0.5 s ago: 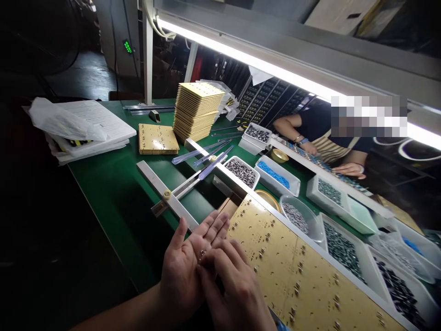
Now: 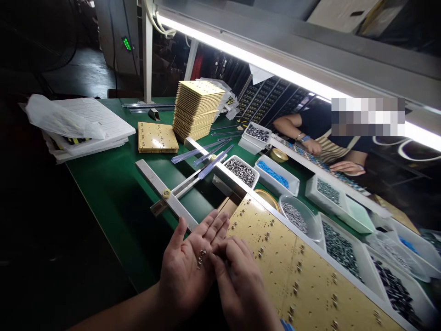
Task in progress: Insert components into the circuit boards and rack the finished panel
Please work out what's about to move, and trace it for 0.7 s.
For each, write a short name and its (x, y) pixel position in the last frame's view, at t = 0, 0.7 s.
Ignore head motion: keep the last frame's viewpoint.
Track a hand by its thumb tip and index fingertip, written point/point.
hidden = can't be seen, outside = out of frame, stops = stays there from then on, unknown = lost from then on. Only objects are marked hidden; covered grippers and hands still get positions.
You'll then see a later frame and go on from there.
right hand: (214, 255)/(212, 261) (258, 197)/(258, 202)

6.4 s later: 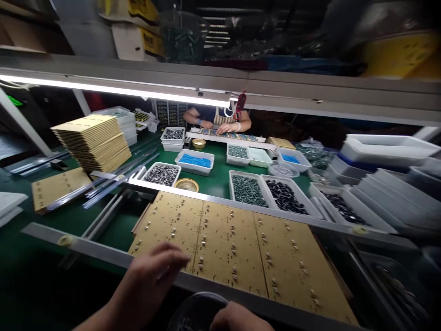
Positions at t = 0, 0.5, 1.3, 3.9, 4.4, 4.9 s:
left hand: (178, 262)/(189, 263) (157, 192)/(156, 194) (159, 197)/(158, 198) unknown

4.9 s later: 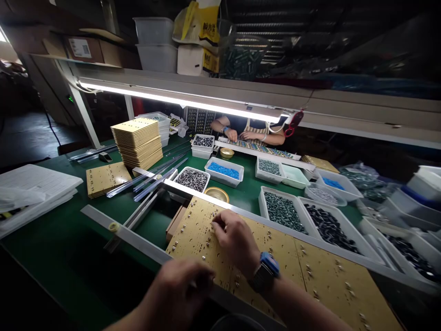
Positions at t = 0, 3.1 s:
left hand: (212, 287)/(212, 284) outside

